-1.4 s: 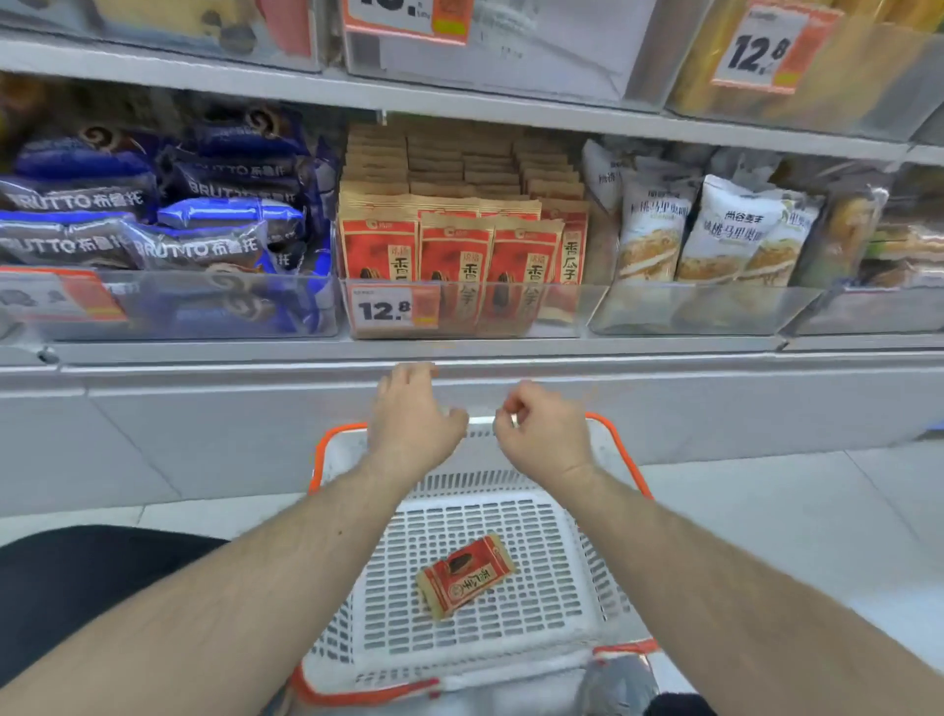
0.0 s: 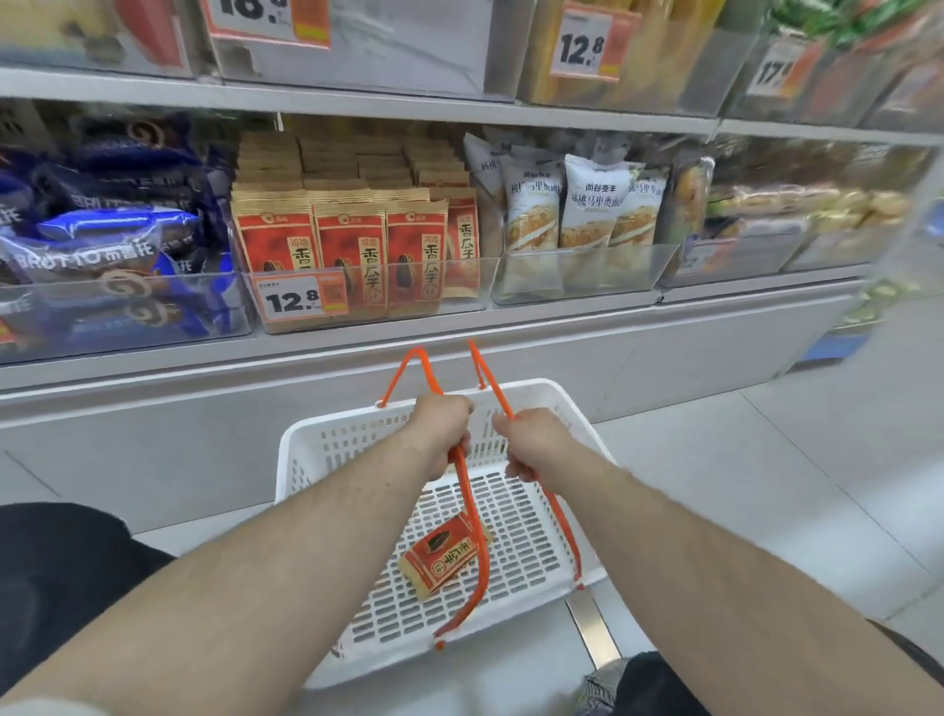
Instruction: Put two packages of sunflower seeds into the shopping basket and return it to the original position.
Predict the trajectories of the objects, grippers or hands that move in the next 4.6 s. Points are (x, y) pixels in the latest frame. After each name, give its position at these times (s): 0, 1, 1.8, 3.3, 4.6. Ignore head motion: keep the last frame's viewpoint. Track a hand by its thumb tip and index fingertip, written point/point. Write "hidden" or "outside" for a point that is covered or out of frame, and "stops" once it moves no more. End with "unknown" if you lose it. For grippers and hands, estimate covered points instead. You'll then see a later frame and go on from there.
white shopping basket with orange handles: (450, 524) (748, 393) outside hidden hidden
left hand: (465, 408)/(466, 411) (776, 361)/(778, 368) outside unknown
right hand: (498, 418)/(502, 440) (793, 351)/(757, 383) outside unknown

